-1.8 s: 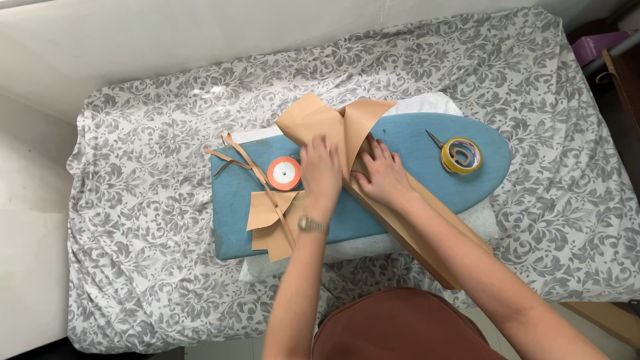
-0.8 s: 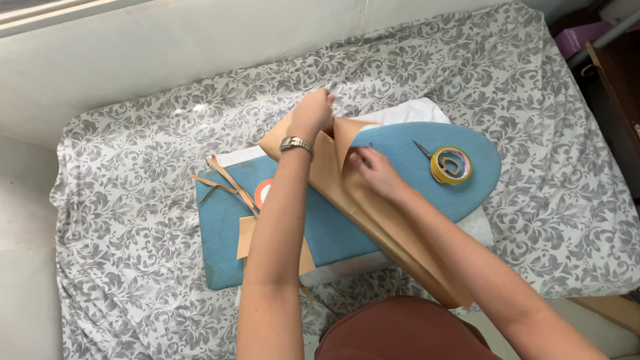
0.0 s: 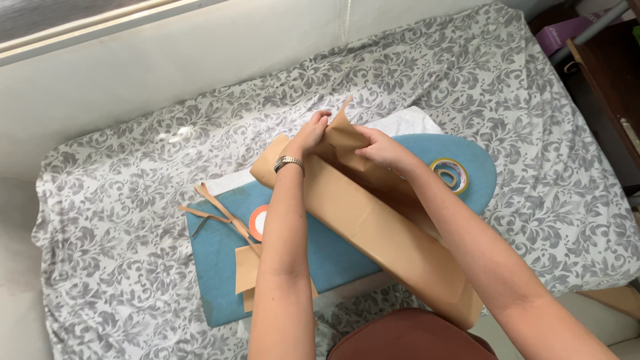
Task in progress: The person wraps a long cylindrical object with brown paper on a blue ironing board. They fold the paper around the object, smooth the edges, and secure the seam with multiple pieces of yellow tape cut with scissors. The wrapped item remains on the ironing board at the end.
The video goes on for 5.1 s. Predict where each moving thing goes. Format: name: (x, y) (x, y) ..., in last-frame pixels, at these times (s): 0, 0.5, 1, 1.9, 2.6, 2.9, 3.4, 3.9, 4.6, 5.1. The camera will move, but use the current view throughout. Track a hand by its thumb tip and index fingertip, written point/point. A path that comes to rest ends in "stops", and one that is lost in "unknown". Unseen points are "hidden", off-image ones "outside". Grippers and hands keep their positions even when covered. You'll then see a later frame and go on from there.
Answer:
long brown paper-wrapped package: (368, 222) (371, 208) (360, 211) (372, 207) (365, 212) (366, 212) (366, 211) (367, 207) stops
left hand: (326, 117)/(330, 111) (292, 117)/(291, 107) (256, 128)/(259, 120) (303, 177)/(298, 190) (324, 186)/(317, 167) (345, 195)/(342, 169) (325, 187)/(321, 162) (354, 196)/(355, 168) (316, 174)/(315, 148) (344, 215)/(350, 183)
right hand: (357, 154)/(342, 128) (373, 162)/(352, 132) (349, 205)/(327, 171) (346, 213)/(337, 202) (360, 207)/(352, 179) (359, 215)/(355, 184) (354, 226)/(367, 190) (370, 237)/(386, 199) (366, 241)/(385, 201) (370, 246)/(368, 203)

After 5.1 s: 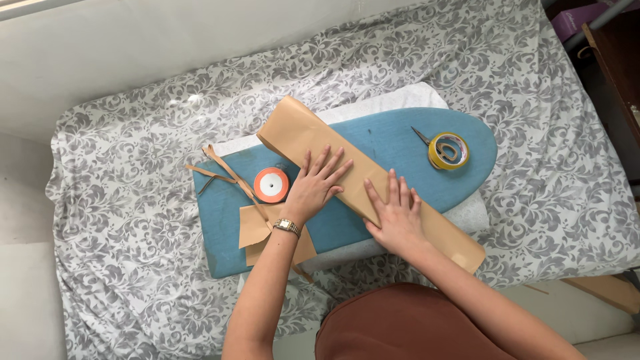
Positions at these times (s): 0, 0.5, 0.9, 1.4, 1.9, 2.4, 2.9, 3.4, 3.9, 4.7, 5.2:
long brown paper-wrapped package: (365, 183) (365, 187) (364, 184) (347, 186) (361, 169) (363, 166) (361, 166) (357, 171) (338, 192) stops
left hand: (344, 191)/(352, 160) (325, 181)/(348, 161) (323, 176)/(299, 169) (337, 174)/(300, 164) (345, 172)/(319, 153) (341, 158)/(335, 167) (338, 161)/(335, 166) (343, 156)/(336, 166) (347, 160)/(333, 139) (329, 170)/(318, 148) (325, 171)/(299, 170)
right hand: (368, 223)/(368, 180) (367, 220)/(360, 171) (371, 200)/(373, 155) (357, 185)/(358, 154) (358, 188)/(356, 146) (354, 196)/(355, 150) (362, 189)/(369, 148) (363, 197)/(365, 148) (355, 196)/(352, 166) (353, 190)/(356, 163) (354, 191)/(360, 156)

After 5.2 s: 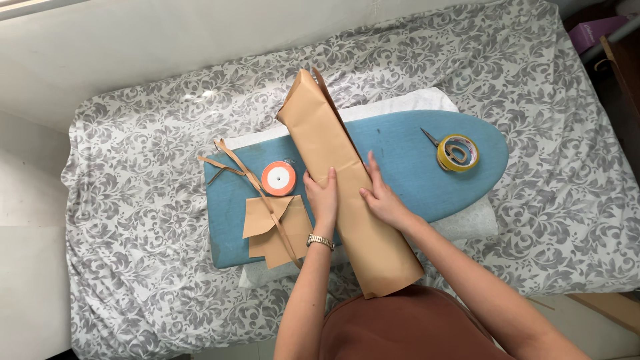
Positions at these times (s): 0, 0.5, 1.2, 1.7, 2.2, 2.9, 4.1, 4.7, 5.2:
long brown paper-wrapped package: (348, 185) (373, 167) (361, 162) (359, 168) (355, 168) (360, 168) (359, 169) (357, 172) (362, 174)
yellow tape roll: (457, 153) (457, 153) (457, 153) (457, 153) (457, 153) (451, 150) (397, 140) (360, 152) (363, 154)
left hand: (333, 167)/(307, 166) (345, 160)/(340, 153) (323, 155)/(328, 164) (334, 152)/(332, 160) (338, 157)/(338, 149) (344, 176)/(337, 149) (342, 162)/(324, 150) (343, 168)/(336, 175) (295, 190)/(271, 161)
right hand: (360, 188)/(368, 154) (373, 186)/(362, 148) (350, 200)/(333, 166) (375, 166)/(382, 145) (360, 181)/(355, 156) (443, 168)/(449, 156) (391, 158)/(395, 150) (363, 173)/(360, 164) (366, 176)/(362, 166)

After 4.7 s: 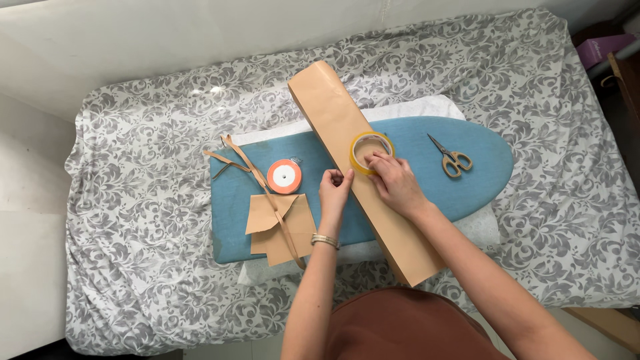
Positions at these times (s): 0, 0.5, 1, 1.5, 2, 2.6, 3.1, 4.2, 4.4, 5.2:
yellow tape roll: (372, 153) (375, 155) (401, 140) (411, 141) (412, 129) (401, 144) (386, 164) (369, 190) (364, 181) (354, 186)
orange ribbon spool: (284, 176) (286, 176) (360, 154) stops
scissors with tan handles: (451, 158) (451, 158) (451, 158) (451, 158) (451, 158) (451, 158) (451, 158) (446, 154) (444, 153) (401, 160)
left hand: (351, 170)/(344, 176) (302, 189)/(279, 158) (370, 172)/(354, 135) (380, 173)/(365, 141) (372, 166)/(354, 135) (393, 143)/(384, 133) (360, 133)/(361, 132) (347, 140)/(357, 129) (348, 141)/(357, 130) (342, 114)/(356, 131)
right hand: (372, 175)/(370, 166) (376, 178)/(372, 168) (395, 158)/(399, 153) (400, 156)/(404, 151) (414, 150)/(414, 143) (397, 163)/(398, 155) (383, 179)/(390, 163) (450, 163)/(456, 155) (448, 167)/(457, 160) (405, 188)/(419, 164)

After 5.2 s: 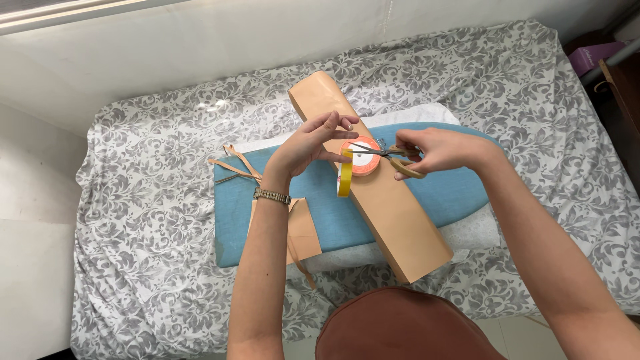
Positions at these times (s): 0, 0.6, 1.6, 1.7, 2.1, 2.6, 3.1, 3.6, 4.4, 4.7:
yellow tape roll: (344, 175) (352, 173) (312, 178) (317, 178) (324, 179) (316, 183) (322, 182) (324, 176) (312, 181) (312, 181)
orange ribbon spool: (361, 155) (361, 155) (361, 155) (361, 155) (361, 155) (361, 155) (361, 155) (361, 155) (349, 142) (346, 140)
scissors with tan handles: (391, 156) (388, 154) (434, 169) stops
left hand: (334, 113)/(348, 130) (339, 112)/(355, 129) (284, 151)/(285, 144) (285, 151)/(289, 143) (305, 149)/(317, 137) (315, 160)/(303, 140) (320, 169)/(312, 150) (315, 163)/(293, 139) (347, 168)/(339, 173) (344, 169)/(344, 173)
right hand: (396, 182)/(409, 161) (396, 176)/(414, 161) (416, 155)/(419, 154) (391, 152)/(392, 150) (330, 142)/(332, 143) (363, 135)/(364, 138) (387, 140)/(389, 138) (381, 149)/(389, 135) (361, 162)/(372, 113) (367, 149)/(369, 141)

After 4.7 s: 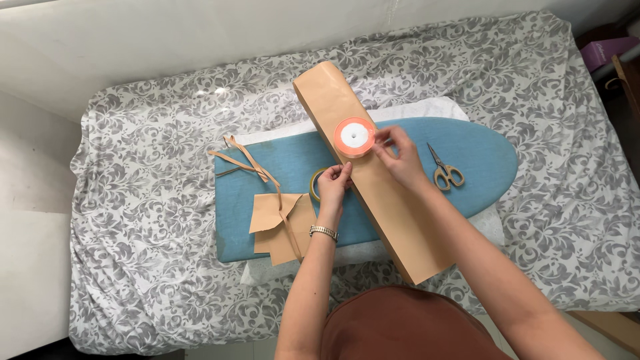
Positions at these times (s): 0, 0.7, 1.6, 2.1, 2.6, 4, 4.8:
left hand: (349, 164)/(348, 168) (357, 161)/(351, 163) (346, 161)/(319, 157) (349, 164)/(325, 158) (327, 161)/(325, 159) (347, 166)/(339, 167) (340, 163)/(338, 168)
right hand: (374, 146)/(376, 137) (361, 161)/(361, 165) (371, 160)/(373, 142) (378, 142)/(377, 131) (366, 172)/(354, 166) (355, 165)/(358, 167) (357, 160)/(355, 157)

